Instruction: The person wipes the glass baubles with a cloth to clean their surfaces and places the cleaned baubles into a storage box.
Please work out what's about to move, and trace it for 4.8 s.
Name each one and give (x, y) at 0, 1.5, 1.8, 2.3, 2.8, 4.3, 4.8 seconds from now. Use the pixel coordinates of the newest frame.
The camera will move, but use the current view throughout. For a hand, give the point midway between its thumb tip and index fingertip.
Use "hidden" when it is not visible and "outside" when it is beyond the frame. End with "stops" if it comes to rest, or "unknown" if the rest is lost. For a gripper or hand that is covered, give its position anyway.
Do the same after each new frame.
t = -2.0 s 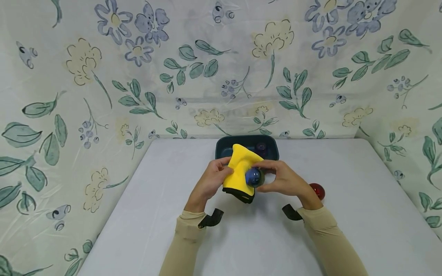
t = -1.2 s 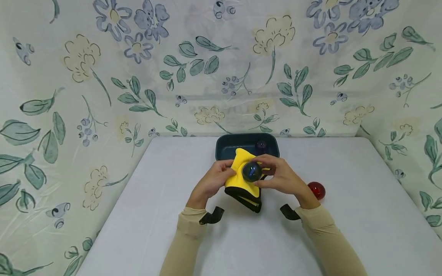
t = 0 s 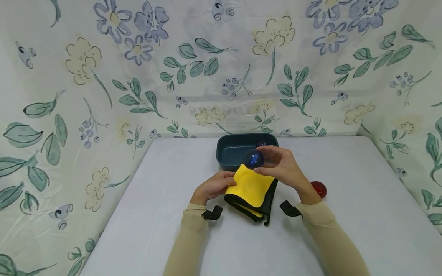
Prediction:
yellow cloth with black trim: (250, 192) (242, 192) stops
blue glass bauble: (253, 159) (231, 137) (232, 140) (229, 142) (228, 146) (231, 151) (235, 153)
left hand: (228, 180) (213, 191) stops
right hand: (244, 160) (229, 136) (229, 139) (225, 142) (223, 146) (226, 140) (252, 134)

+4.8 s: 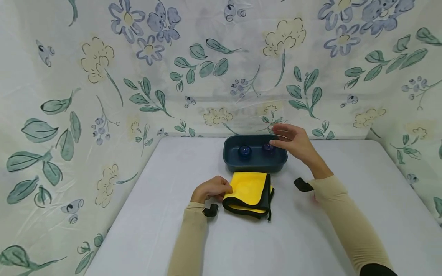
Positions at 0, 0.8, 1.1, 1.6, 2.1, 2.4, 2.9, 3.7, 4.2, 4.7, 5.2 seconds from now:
yellow cloth with black trim: (248, 194) (248, 194) (248, 194) (248, 194) (248, 194) (248, 194) (249, 194) (250, 186) (249, 178) (249, 174) (249, 174)
red glass bauble: (324, 194) (324, 194) (324, 194) (323, 194) (322, 194) (320, 195) (312, 188) (293, 173) (280, 163) (268, 165) (262, 168)
left hand: (219, 191) (220, 191) (220, 191) (219, 191) (220, 191) (220, 191) (225, 189) (232, 175) (231, 171) (232, 164) (236, 164)
right hand: (260, 135) (312, 170) (316, 183) (312, 191) (310, 193) (308, 194) (301, 186) (283, 171) (269, 162) (259, 164) (252, 166)

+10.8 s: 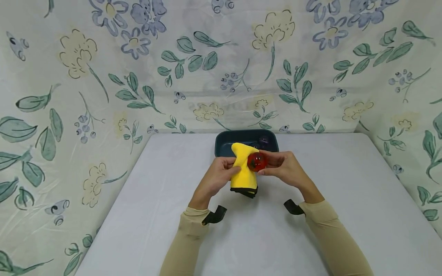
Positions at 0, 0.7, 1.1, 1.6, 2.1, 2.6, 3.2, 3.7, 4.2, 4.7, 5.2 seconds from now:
red glass bauble: (257, 162) (254, 169) (253, 165) (255, 161) (258, 161) (260, 163) (259, 168) (256, 171) (255, 166) (259, 160) (261, 161)
right hand: (247, 161) (245, 168) (244, 166) (245, 159) (246, 161) (247, 164) (246, 168) (244, 171) (244, 166) (247, 161) (249, 162)

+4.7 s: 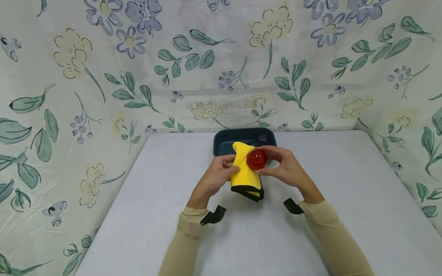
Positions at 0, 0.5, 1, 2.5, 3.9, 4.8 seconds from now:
red glass bauble: (257, 159) (259, 160) (260, 163) (258, 169) (259, 164) (258, 169)
right hand: (245, 160) (247, 161) (247, 164) (245, 170) (247, 164) (245, 169)

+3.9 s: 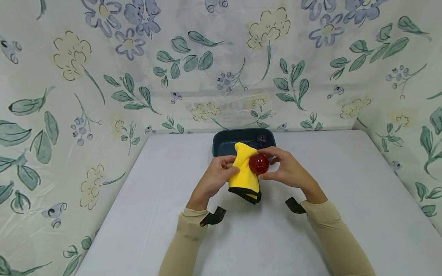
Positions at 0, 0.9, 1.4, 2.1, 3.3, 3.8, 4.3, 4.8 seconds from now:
red glass bauble: (258, 164) (257, 169) (254, 171) (254, 163) (259, 163) (258, 169) (256, 173) (253, 174)
right hand: (246, 164) (244, 170) (242, 171) (242, 164) (245, 164) (243, 171) (241, 175) (239, 175)

